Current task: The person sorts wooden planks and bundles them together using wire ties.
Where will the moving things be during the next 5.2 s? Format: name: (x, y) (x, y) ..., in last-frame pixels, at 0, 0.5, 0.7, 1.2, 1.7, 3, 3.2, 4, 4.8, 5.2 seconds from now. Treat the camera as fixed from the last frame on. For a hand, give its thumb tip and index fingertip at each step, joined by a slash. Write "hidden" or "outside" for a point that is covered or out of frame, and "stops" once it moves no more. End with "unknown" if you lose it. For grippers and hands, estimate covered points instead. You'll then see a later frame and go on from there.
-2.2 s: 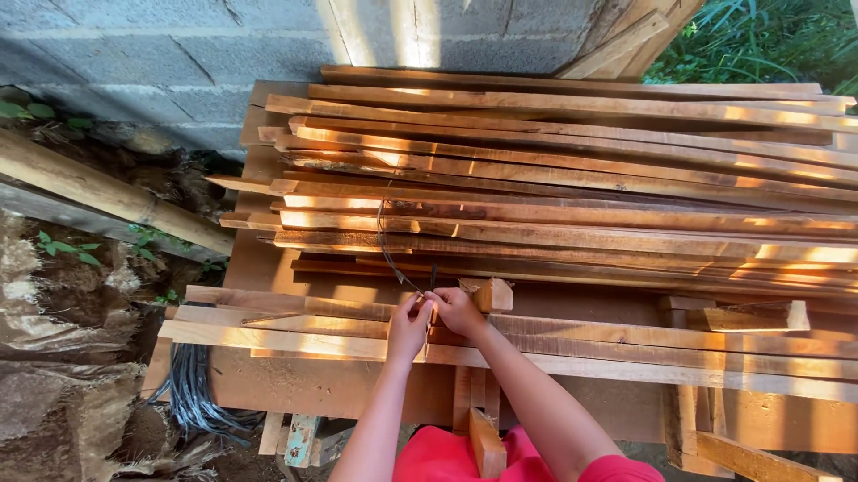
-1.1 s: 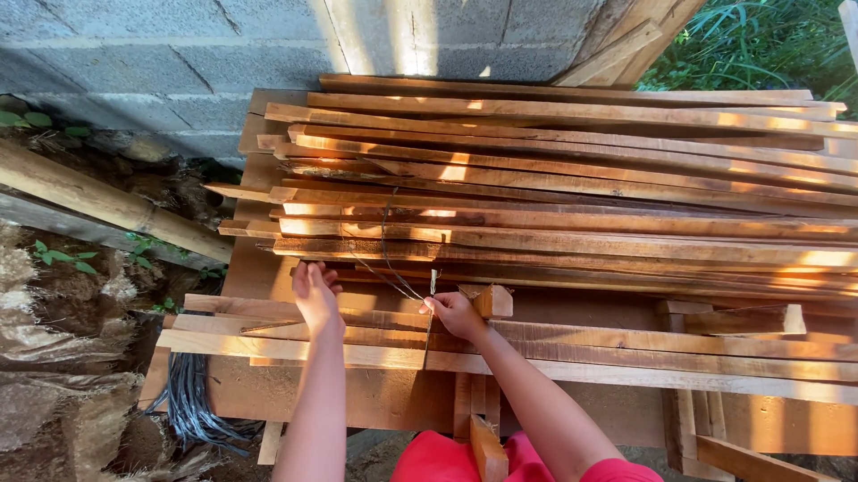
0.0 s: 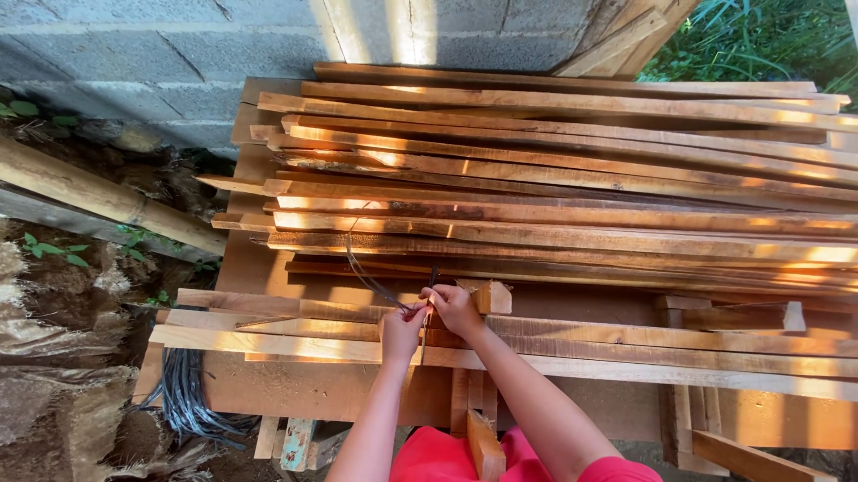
black tie strip: (417, 308) (416, 307) (417, 309) (415, 307) (416, 307) (416, 314) (422, 315) (432, 329) stops
left hand: (425, 307)/(422, 304) (422, 305)/(421, 305) (422, 306)/(423, 306) (418, 305)/(420, 305) (419, 306)/(421, 304) (409, 317)/(424, 324) (420, 332)/(428, 330) (420, 353)/(396, 325) (418, 323)/(418, 322) (422, 324)/(420, 326)
right hand: (427, 290)/(425, 297) (430, 309)/(428, 299) (431, 308)/(431, 304) (429, 312)/(425, 307) (432, 296)/(425, 297) (427, 278)/(422, 287) (424, 292)/(421, 298) (424, 305)/(427, 305) (422, 301)/(423, 311) (421, 287)/(423, 295)

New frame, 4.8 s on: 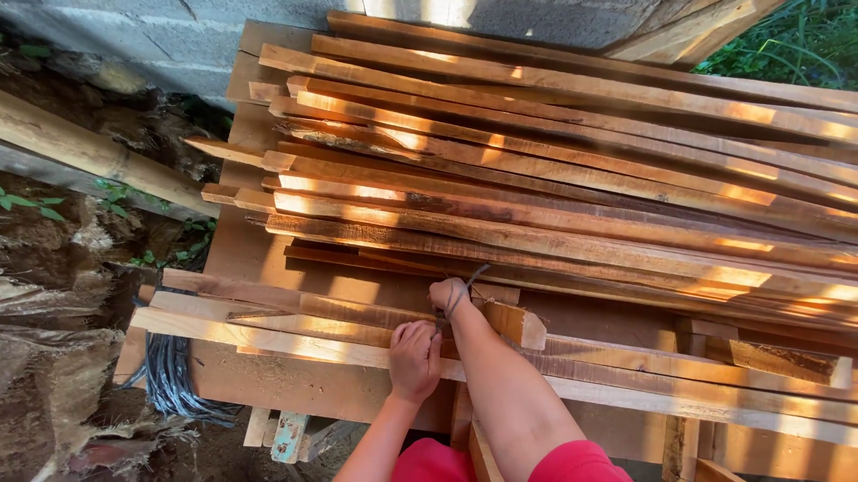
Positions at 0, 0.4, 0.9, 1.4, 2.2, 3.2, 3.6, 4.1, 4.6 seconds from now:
black tie strip: (441, 319) (441, 322) (433, 303) (432, 307) (436, 320) (434, 306) (434, 314) stops
left hand: (436, 332)/(435, 330) (440, 333)/(437, 334) (436, 323)/(435, 329) (412, 298)/(427, 311) (431, 336)/(418, 311) (443, 334)/(438, 334) (438, 331)/(436, 333) (432, 326)/(435, 333) (427, 316)/(436, 322)

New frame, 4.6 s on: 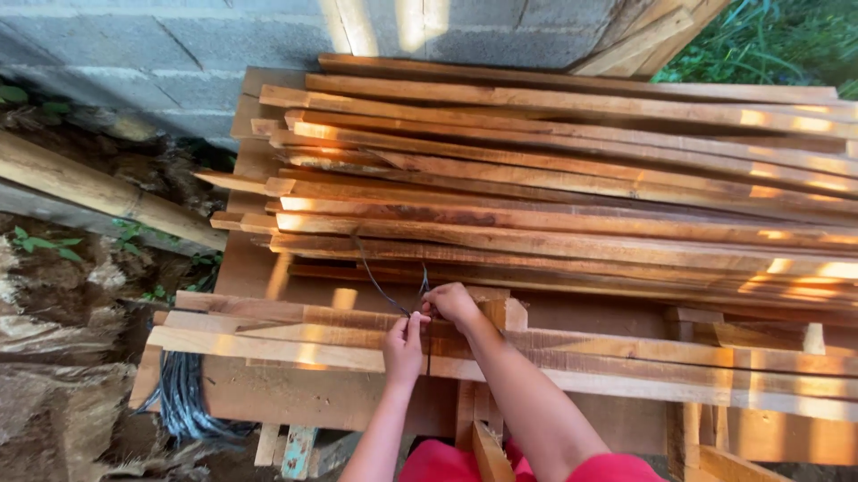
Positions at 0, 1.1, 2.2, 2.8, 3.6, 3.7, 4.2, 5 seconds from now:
left hand: (415, 314)/(425, 321) (422, 312)/(420, 309) (431, 304)/(426, 306) (426, 301)/(424, 304) (418, 288)/(418, 295) (417, 284)/(416, 293) (420, 283)/(418, 290) (424, 296)/(415, 293)
right hand: (426, 297)/(425, 302) (430, 291)/(426, 298) (435, 306)/(431, 300) (423, 315)/(433, 310) (436, 340)/(442, 336) (438, 339)/(445, 336) (452, 315)/(447, 322) (425, 299)/(426, 299)

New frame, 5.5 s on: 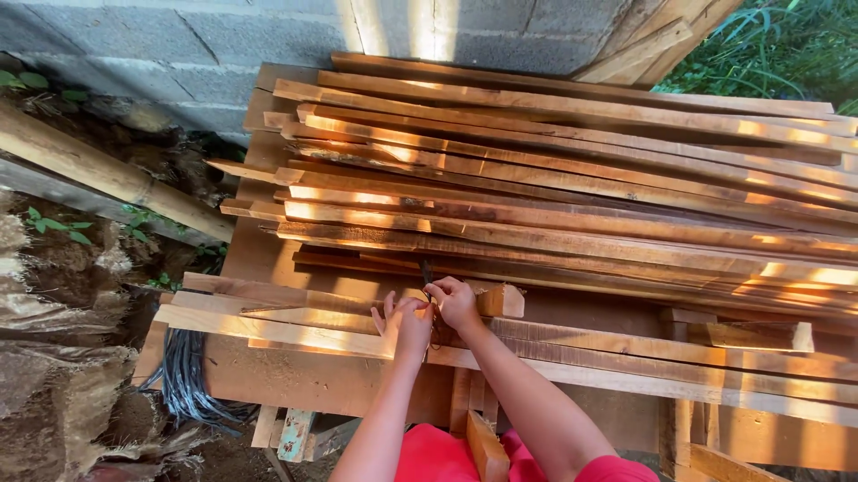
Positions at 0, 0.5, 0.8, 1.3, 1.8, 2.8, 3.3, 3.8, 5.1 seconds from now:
black tie strip: hidden hidden hidden hidden hidden hidden hidden (216, 344) (632, 369)
left hand: (430, 306)/(424, 308) (430, 347)/(411, 313) (432, 346)/(410, 312) (430, 347)/(407, 315) (422, 348)/(400, 315) (168, 358)/(167, 353) (161, 355)/(162, 353) (198, 358)/(203, 354) (580, 376)/(561, 359)
right hand: (429, 285)/(428, 286) (445, 361)/(452, 317) (445, 365)/(450, 320) (440, 366)/(449, 321) (443, 359)/(442, 318) (200, 365)/(208, 359) (190, 351)/(195, 345) (199, 322)/(201, 328) (629, 368)/(623, 364)

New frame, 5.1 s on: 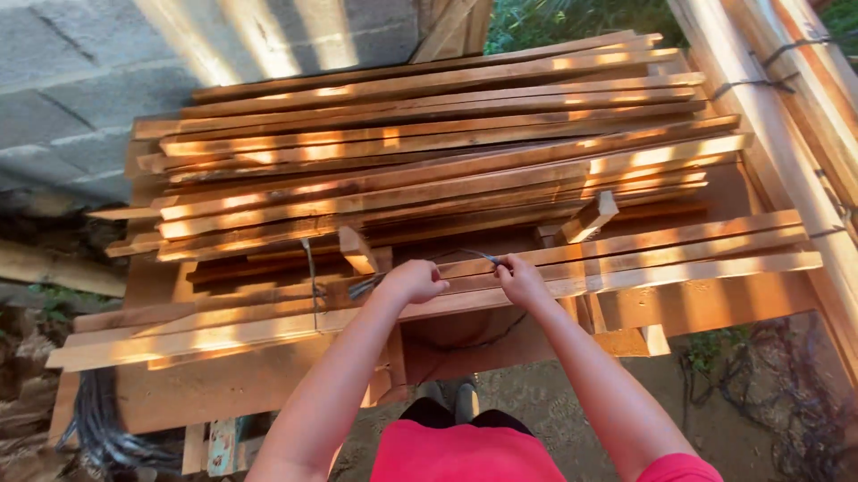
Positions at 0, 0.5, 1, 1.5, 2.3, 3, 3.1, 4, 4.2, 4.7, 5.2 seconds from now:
black tie strip: (501, 268) (506, 259) (508, 232) (495, 231) (477, 259) (464, 291) (485, 315) (471, 272) (476, 257) (490, 263) (494, 266)
left hand: (449, 283)/(438, 279) (471, 304)/(461, 247) (470, 302)/(461, 246) (474, 301)/(461, 245) (482, 271)/(463, 243) (491, 321)/(487, 321) (489, 319)/(490, 325) (478, 262)/(462, 270) (489, 232)/(488, 249) (495, 244)/(492, 241) (499, 246)/(498, 248)
right hand: (498, 267)/(495, 267) (512, 263)/(513, 257) (511, 241)/(511, 233) (503, 234)/(504, 231) (493, 272)/(494, 266) (472, 294)/(467, 298) (480, 328)/(481, 336) (486, 308)/(480, 311) (485, 323)/(481, 323) (504, 290)/(494, 314) (506, 292)/(501, 316)

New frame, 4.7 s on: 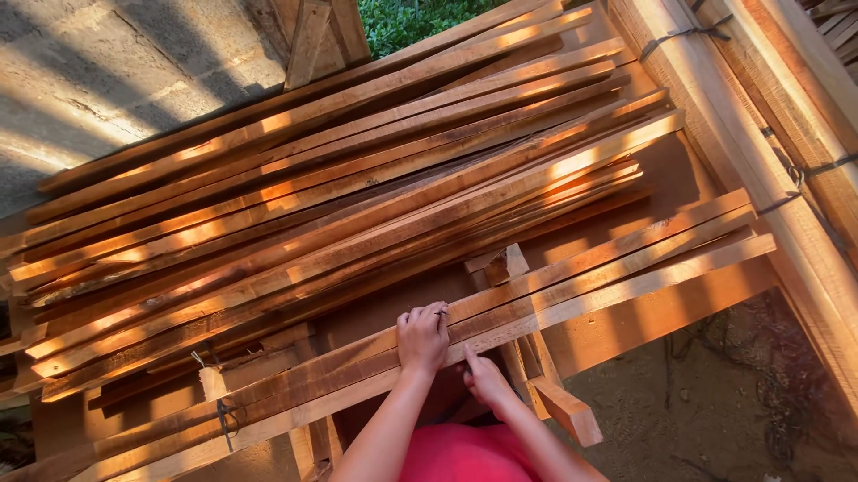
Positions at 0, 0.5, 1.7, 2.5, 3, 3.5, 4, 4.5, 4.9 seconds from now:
black tie strip: (446, 324) (450, 327) (454, 307) (438, 291) (431, 288) (445, 292) (437, 291) stops
left hand: (445, 310)/(442, 304) (449, 314)/(449, 312) (446, 312)/(443, 306) (443, 308)/(445, 300) (436, 294)/(436, 283) (441, 305)/(443, 288) (424, 285)/(414, 274) (445, 299)/(448, 300) (446, 300)/(448, 299)
right hand: (468, 346)/(462, 375) (471, 348)/(469, 375) (443, 266)/(440, 276) (453, 309)/(450, 292) (452, 315)/(453, 308) (456, 314)/(454, 301) (449, 298)/(451, 315) (455, 292)/(450, 300) (449, 313)/(449, 294)

